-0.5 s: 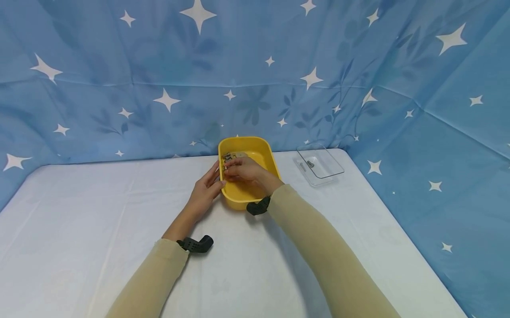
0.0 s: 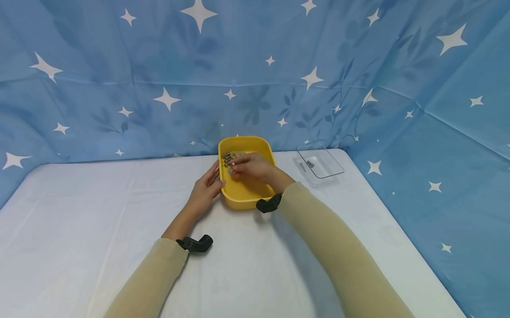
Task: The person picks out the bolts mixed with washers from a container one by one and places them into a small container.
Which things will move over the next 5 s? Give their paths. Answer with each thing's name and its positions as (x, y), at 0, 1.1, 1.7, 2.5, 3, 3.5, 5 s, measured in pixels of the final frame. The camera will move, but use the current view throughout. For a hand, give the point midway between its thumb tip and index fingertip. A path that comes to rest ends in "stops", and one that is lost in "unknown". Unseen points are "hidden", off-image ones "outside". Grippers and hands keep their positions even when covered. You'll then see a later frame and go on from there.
small metal bolt: (231, 167) (295, 151) (315, 153) (312, 159) (309, 163) (309, 163) hidden
right hand: (235, 166) (297, 149) (318, 150) (315, 157) (313, 162) (313, 162) (280, 140)

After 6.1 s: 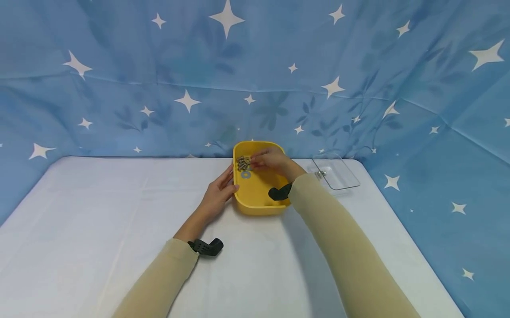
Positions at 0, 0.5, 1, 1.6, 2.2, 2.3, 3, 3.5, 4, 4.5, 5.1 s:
right hand: (255, 159) (248, 163) (244, 165) (241, 168) (241, 171) (241, 171) (245, 163) (246, 159) (245, 163) (242, 166) (248, 168)

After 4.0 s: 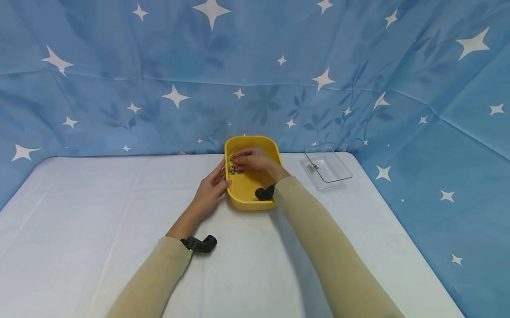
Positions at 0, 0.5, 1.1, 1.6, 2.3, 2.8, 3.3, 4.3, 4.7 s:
small metal bolt: hidden hidden hidden hidden (232, 164) (246, 158) (278, 153) (319, 161) (317, 166)
right hand: (237, 159) (234, 162) (240, 165) (236, 166) (235, 161) (250, 156) (281, 151) (324, 158) (321, 166)

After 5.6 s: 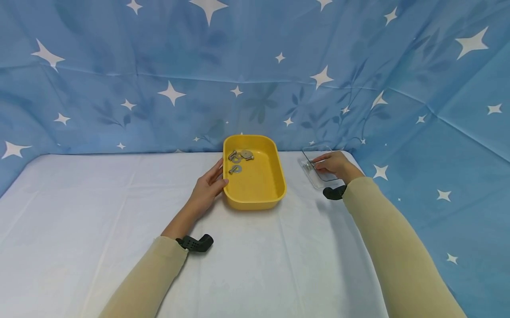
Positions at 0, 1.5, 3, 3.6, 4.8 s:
small metal bolt: (231, 171) (231, 171) (231, 171) (228, 169) (242, 165)
right hand: (319, 164) (258, 155) (236, 164) (233, 167) (244, 165)

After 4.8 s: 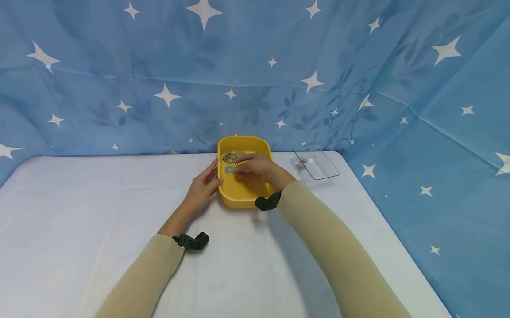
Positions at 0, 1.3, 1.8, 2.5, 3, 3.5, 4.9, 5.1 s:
small metal bolt: (237, 165) (295, 150) (308, 156) (307, 163) (306, 164) hidden hidden hidden
right hand: (238, 166) (298, 148) (311, 154) (311, 163) (311, 163) (311, 162) (254, 144) (246, 147)

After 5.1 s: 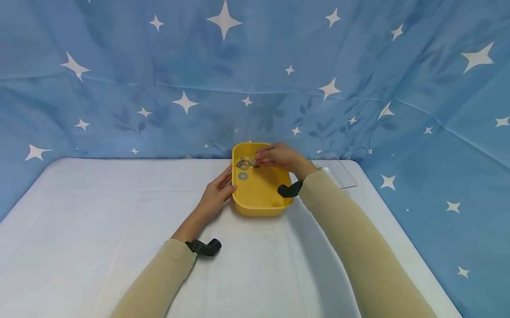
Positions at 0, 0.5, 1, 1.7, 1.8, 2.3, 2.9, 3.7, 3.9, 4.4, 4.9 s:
small metal bolt: hidden hidden hidden (237, 163) (238, 161) (237, 160) (240, 161) (268, 155) (277, 155) (302, 156) (323, 163)
right hand: (261, 153) (250, 157) (242, 158) (240, 160) (241, 162) (240, 159) (243, 161) (271, 155) (281, 154) (306, 156) (327, 161)

